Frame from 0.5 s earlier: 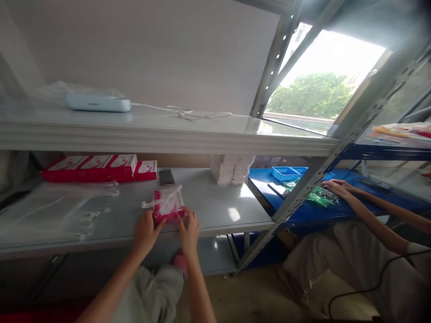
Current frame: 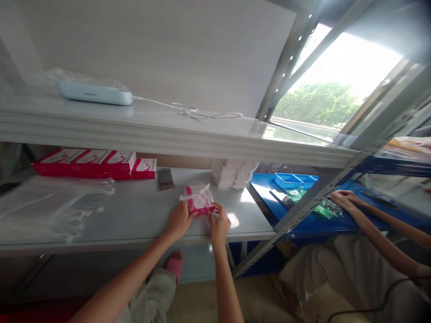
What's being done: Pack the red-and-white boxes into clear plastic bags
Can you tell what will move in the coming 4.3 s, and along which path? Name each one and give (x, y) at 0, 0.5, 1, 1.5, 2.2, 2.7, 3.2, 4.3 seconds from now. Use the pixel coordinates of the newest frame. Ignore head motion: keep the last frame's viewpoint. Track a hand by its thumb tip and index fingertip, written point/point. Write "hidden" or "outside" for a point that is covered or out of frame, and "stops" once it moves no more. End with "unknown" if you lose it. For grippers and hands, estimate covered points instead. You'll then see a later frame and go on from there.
red-and-white box in a tied clear bag: (199, 200) (210, 178) stops
right hand: (214, 212)/(213, 205) (220, 187)/(222, 186) (220, 189)/(219, 186) (221, 190)/(217, 190) (162, 190)/(176, 180) (161, 190)/(174, 184) (163, 195)/(178, 184) (156, 226)/(158, 213)

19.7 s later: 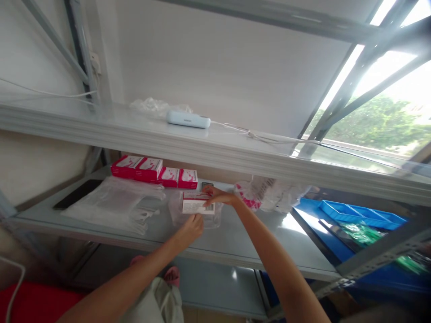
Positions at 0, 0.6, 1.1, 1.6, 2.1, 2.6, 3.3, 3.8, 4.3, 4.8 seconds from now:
red-and-white box: hidden (201, 202) (203, 213) (202, 258) (202, 258) (202, 258) (202, 286) (199, 286) (204, 296) (201, 290)
clear plastic bag: (193, 212) (196, 209) (195, 215) (195, 222) (195, 226) (193, 232) (186, 240) (186, 242) (188, 243) (191, 246)
left hand: (199, 225)/(202, 222) (206, 225)/(208, 225) (182, 212)/(180, 210) (166, 215)/(171, 219) unknown

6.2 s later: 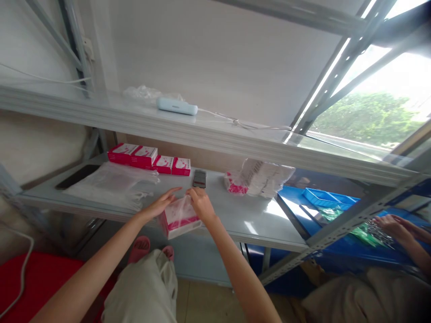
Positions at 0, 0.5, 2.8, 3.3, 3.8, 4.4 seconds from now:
red-and-white box: (181, 218) (178, 215) (243, 182) (240, 186) (241, 185) (243, 182)
clear plastic bag: (181, 214) (178, 211) (243, 178) (240, 182) (240, 182) (242, 179)
left hand: (177, 196)/(184, 191) (167, 192)/(173, 194) (236, 182)/(235, 175) (235, 200)/(231, 187) (238, 200)/(234, 184) (235, 186)/(224, 177)
right hand: (192, 197)/(184, 197) (192, 208)/(188, 210) (244, 183)/(253, 180) (251, 188)/(251, 188) (247, 189)/(250, 186) (254, 190)/(250, 188)

